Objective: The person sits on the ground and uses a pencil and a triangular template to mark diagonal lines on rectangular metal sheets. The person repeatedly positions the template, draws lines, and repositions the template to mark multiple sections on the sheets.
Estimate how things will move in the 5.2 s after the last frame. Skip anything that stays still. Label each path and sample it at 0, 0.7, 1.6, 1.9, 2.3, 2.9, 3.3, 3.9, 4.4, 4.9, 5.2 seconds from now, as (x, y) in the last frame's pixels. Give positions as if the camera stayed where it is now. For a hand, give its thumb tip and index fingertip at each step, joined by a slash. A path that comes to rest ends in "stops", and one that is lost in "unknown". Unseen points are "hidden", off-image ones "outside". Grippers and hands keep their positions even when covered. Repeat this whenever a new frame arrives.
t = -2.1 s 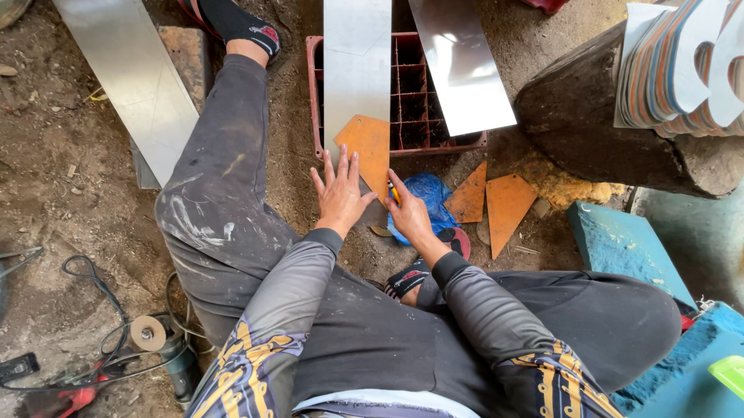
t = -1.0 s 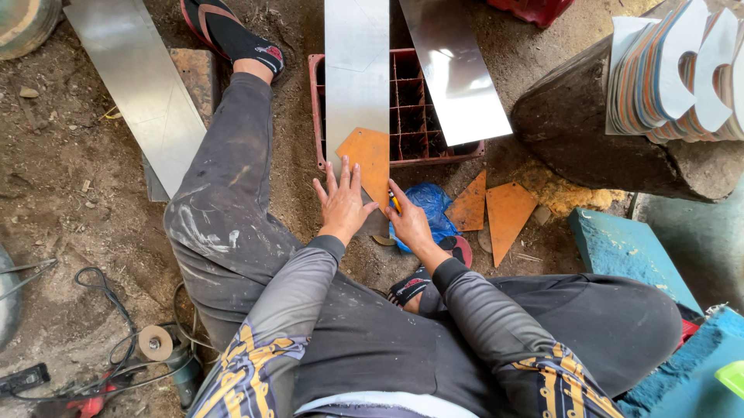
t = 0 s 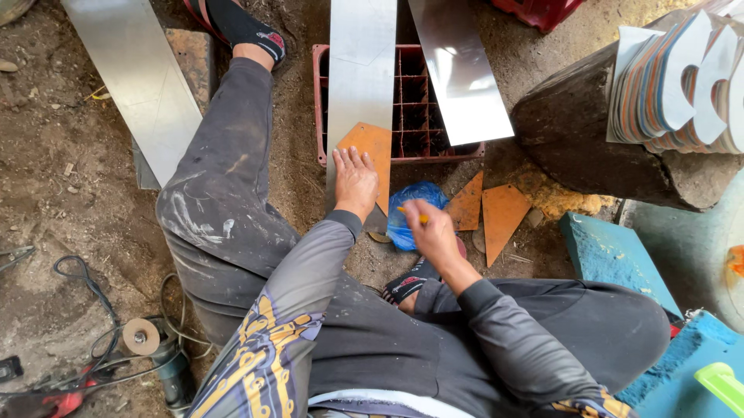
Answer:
yellow pencil: (416, 215) (389, 233) (395, 140) (349, 120) (349, 111) (388, 107) (391, 109) (417, 164) (466, 197) (526, 223) (543, 232)
rectangular metal sheet with pencil lines: (360, 102) (360, 102) (360, 102) (360, 102) (360, 102) (360, 102) (360, 102) (360, 102) (365, 81) (368, 90) (367, 105)
orange kite-shaped template: (369, 158) (369, 160) (369, 162) (369, 167) (370, 161) (370, 157) (368, 155) (370, 156) (438, 197) (509, 217) (520, 221)
left hand: (372, 190)/(363, 153) (368, 174)/(364, 153) (369, 176)/(363, 157) (371, 179)/(364, 158) (370, 178)/(363, 157) (369, 179)/(365, 158) (368, 177)/(364, 157) (368, 177)/(363, 155) (368, 180)/(357, 170) (342, 199)/(335, 201) (341, 216)/(337, 216)
right hand: (408, 208)/(408, 207) (385, 237)/(390, 233) (383, 138)/(387, 140) (341, 120)/(350, 127) (344, 111)/(351, 116) (381, 102)/(387, 109) (383, 105)/(388, 112) (409, 154)/(424, 161) (454, 202)/(456, 208) (513, 218)/(513, 225) (534, 222)/(531, 226)

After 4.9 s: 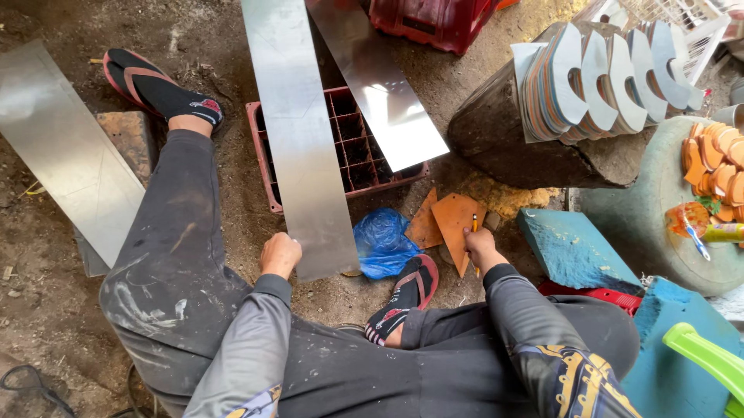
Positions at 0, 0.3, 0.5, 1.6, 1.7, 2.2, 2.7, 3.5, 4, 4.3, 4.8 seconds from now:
yellow pencil: (474, 228) (492, 233) (487, 241) (452, 207) (445, 213) (413, 209) (368, 189) (340, 180) stops
rectangular metal sheet with pencil lines: (298, 134) (301, 147) (299, 144) (298, 159) (306, 165) (300, 166) (295, 173) (297, 166) stops
orange triangular template: (424, 224) (424, 224) (424, 224) (428, 218) (416, 223) (376, 211) (328, 183) (311, 174) stops
left hand: (294, 241)/(288, 244) (296, 259)/(292, 259) (309, 245)/(284, 243) (302, 261)/(303, 270) (307, 267)/(309, 273) (289, 233)/(282, 244) (294, 211)/(282, 187) (308, 205)/(297, 177) stops
right hand: (462, 226)/(464, 232) (482, 226)/(481, 230) (480, 230)/(478, 236) (444, 213)/(451, 215) (433, 219)/(440, 216) (396, 212)/(398, 219) (352, 188)/(351, 188) (333, 187)/(344, 184) stops

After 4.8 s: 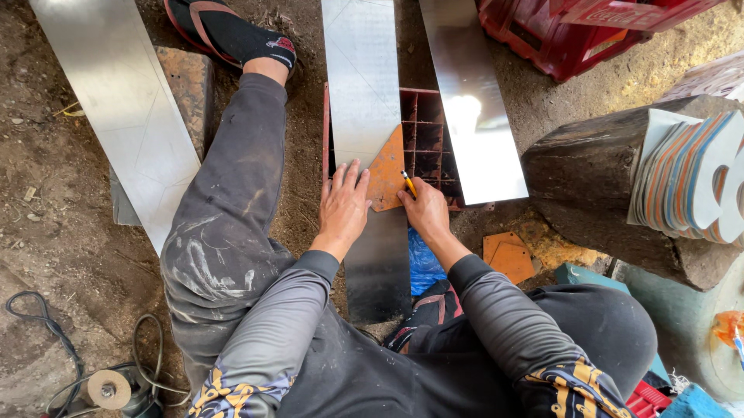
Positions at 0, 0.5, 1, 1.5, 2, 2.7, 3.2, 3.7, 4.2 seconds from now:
right hand: (399, 191)/(413, 193) (404, 188)/(409, 185) (405, 188)/(408, 184) (403, 186)/(410, 168) stops

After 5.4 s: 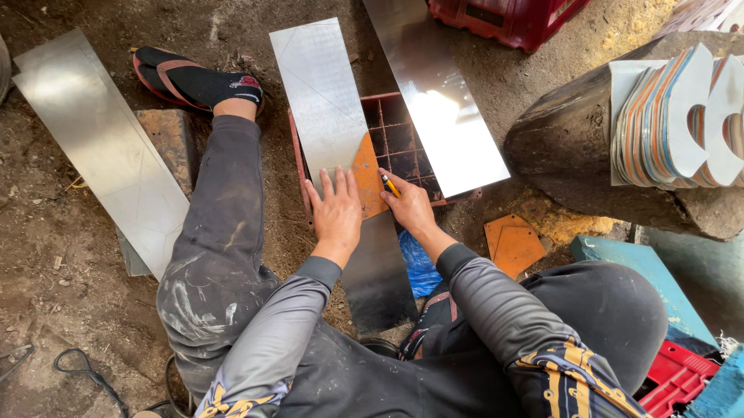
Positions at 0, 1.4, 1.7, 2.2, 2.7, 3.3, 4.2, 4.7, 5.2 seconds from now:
yellow pencil: (392, 187) (394, 227) (398, 223) (383, 245) (369, 255) (372, 286) (327, 173) (327, 137) (328, 108)
left hand: (349, 205)/(346, 172) (359, 189)/(369, 158) (358, 191)/(370, 157) (358, 187)/(367, 159) (360, 187)/(367, 160) (365, 186)/(365, 160) unknown
right hand: (381, 193)/(383, 166) (390, 224)/(390, 225) (394, 219)/(394, 219) (378, 247)/(386, 241) (364, 256)/(370, 252) (370, 282)/(367, 271) (322, 172)/(331, 173) (325, 141)/(330, 137) (333, 113)/(332, 101)

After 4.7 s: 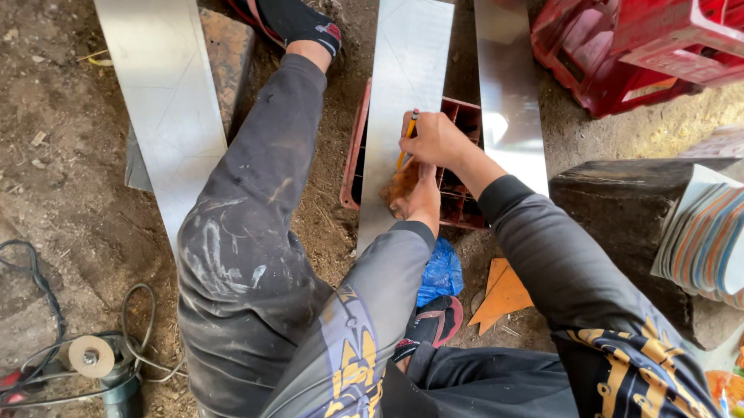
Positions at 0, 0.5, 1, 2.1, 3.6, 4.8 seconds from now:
yellow pencil: (406, 142) (420, 114) (471, 270) (470, 286) (494, 317) (529, 312)
rectangular metal sheet with pencil lines: (399, 145) (399, 145) (399, 145) (413, 179) (168, 146) (171, 171)
orange triangular template: hidden hidden (492, 299) hidden hidden outside
right hand: (404, 144)/(407, 142) (422, 121)/(426, 109) (459, 260)/(457, 271) (455, 283)/(452, 276) (480, 310)/(473, 302) (524, 299)/(518, 297)

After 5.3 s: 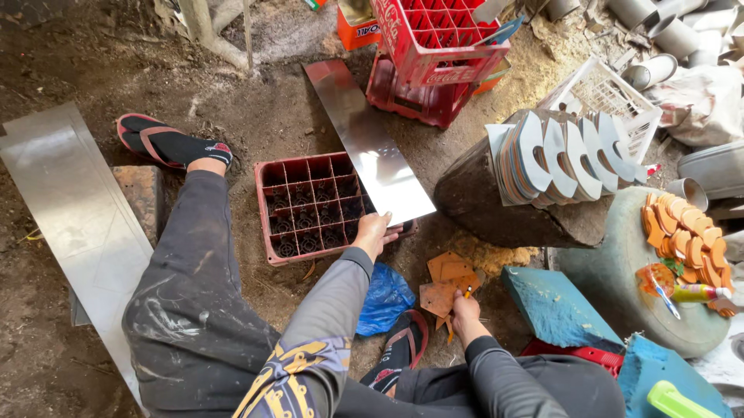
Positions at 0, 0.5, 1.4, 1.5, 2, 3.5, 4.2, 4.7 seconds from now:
yellow pencil: (466, 296) (440, 283) (378, 252) (362, 240) (379, 245) (391, 242) stops
shiny metal sheet with a clipped corner: (367, 142) (337, 187) (328, 193) (319, 190) (323, 196) (314, 170) stops
orange triangular template: (439, 297) (457, 320) stops
left hand: (389, 211)/(393, 215) (327, 275)/(336, 277) (337, 290)/(348, 295) (342, 288)/(356, 296) (320, 272)/(334, 275) (316, 269)/(326, 267) (321, 266)/(329, 265) (322, 266)/(330, 262)
right hand: (457, 282)/(455, 281) (459, 293)/(456, 296) (361, 261)/(364, 262) (358, 257)/(367, 259) (361, 250)/(360, 257) (376, 242)/(376, 250) stops

